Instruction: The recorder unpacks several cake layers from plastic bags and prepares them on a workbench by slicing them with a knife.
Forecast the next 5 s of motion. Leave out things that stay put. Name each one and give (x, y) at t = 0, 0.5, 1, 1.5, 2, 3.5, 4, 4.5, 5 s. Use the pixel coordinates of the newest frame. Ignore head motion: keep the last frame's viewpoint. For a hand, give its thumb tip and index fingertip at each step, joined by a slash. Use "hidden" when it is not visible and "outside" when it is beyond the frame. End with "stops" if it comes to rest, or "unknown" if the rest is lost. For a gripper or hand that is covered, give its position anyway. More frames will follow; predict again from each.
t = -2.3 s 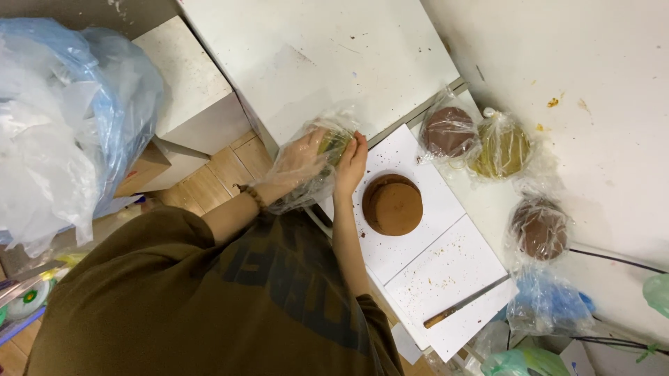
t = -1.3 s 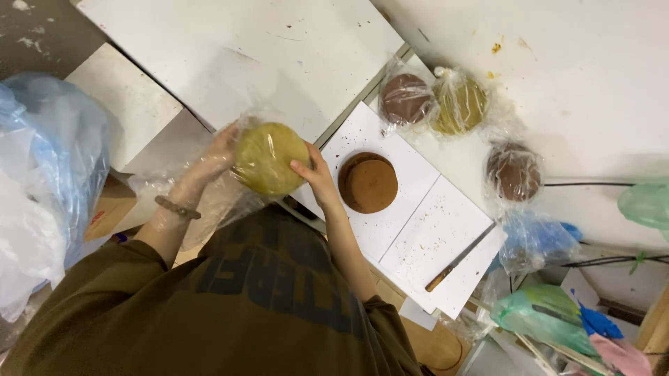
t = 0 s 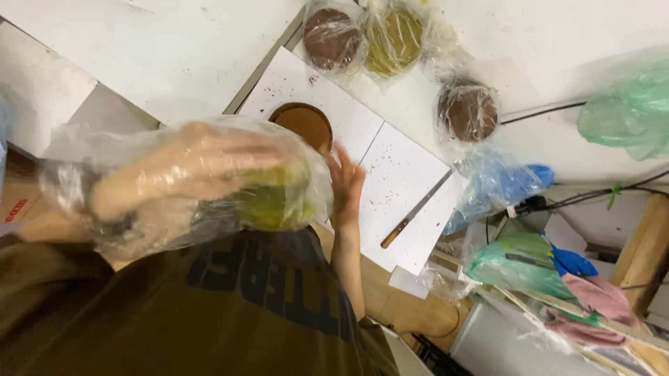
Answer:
round green cake layer: (261, 186) (313, 191) (300, 196) (283, 227) (244, 109) (340, 171) stops
clear plastic bag with green cake: (274, 193) (329, 192) (311, 205) (302, 222) (384, 137) (361, 83) stops
long serrated knife with wooden handle: (417, 208) (417, 208) (417, 208) (417, 208) (417, 208) (354, 210) (343, 199) (353, 178) (347, 167)
left hand: (247, 186)/(283, 160) (299, 205)/(342, 196) (281, 207)/(315, 208) (256, 242)/(298, 224) (218, 145)/(240, 104) (364, 197)/(378, 173) (364, 194)/(377, 169) stops
right hand: (331, 214)/(330, 168) (395, 190)/(354, 143) (366, 168)/(347, 173) (350, 181)/(315, 160) (407, 144)/(400, 128) (327, 239)/(317, 238) (319, 224)/(306, 229) (326, 209)/(318, 213) (323, 198)/(317, 200)

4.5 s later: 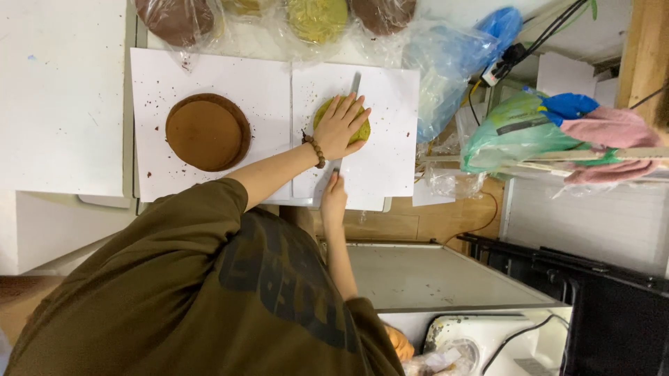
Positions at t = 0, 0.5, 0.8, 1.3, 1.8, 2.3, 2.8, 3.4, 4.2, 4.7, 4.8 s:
long serrated knife with wooden handle: (344, 136) (331, 129) (316, 167) (287, 169) (287, 150) (300, 188) (307, 194) (195, 160) (186, 166) (159, 167) (166, 167)
left hand: (364, 143)/(370, 110) (363, 142)/(368, 109) (361, 140)/(367, 107) (353, 138)/(356, 100) (321, 196)/(304, 191) (331, 131)/(322, 134) (301, 81)/(319, 36) (204, 129)/(198, 94) (206, 130)/(196, 96) (204, 123)/(195, 91) (203, 122)/(195, 90)
right hand: (334, 176)/(330, 183) (327, 167)/(323, 170) (318, 205)/(318, 206) (307, 206)/(301, 217) (300, 200)/(315, 198) (302, 237)/(312, 240) (298, 240)/(300, 240) (235, 202)/(229, 208) (220, 210)/(215, 214) (208, 198)/(209, 203) (206, 206)/(208, 210)

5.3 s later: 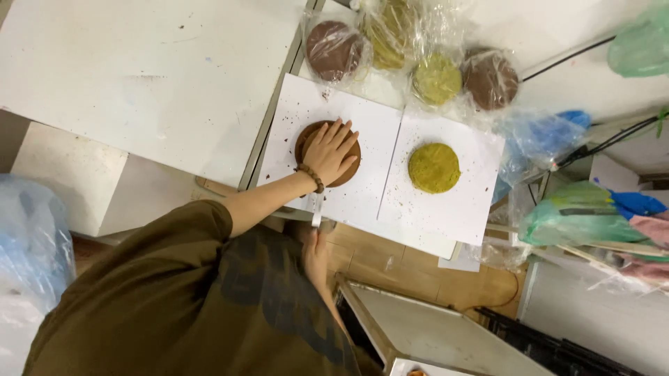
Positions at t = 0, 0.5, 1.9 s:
long serrated knife with wooden handle: (319, 193) (310, 152) (388, 164)
left hand: (354, 155)/(355, 131) (352, 153)/(354, 126) (294, 150)/(290, 120)
right hand: (314, 226)/(313, 222) (306, 198)/(305, 199) (373, 209)/(389, 201)

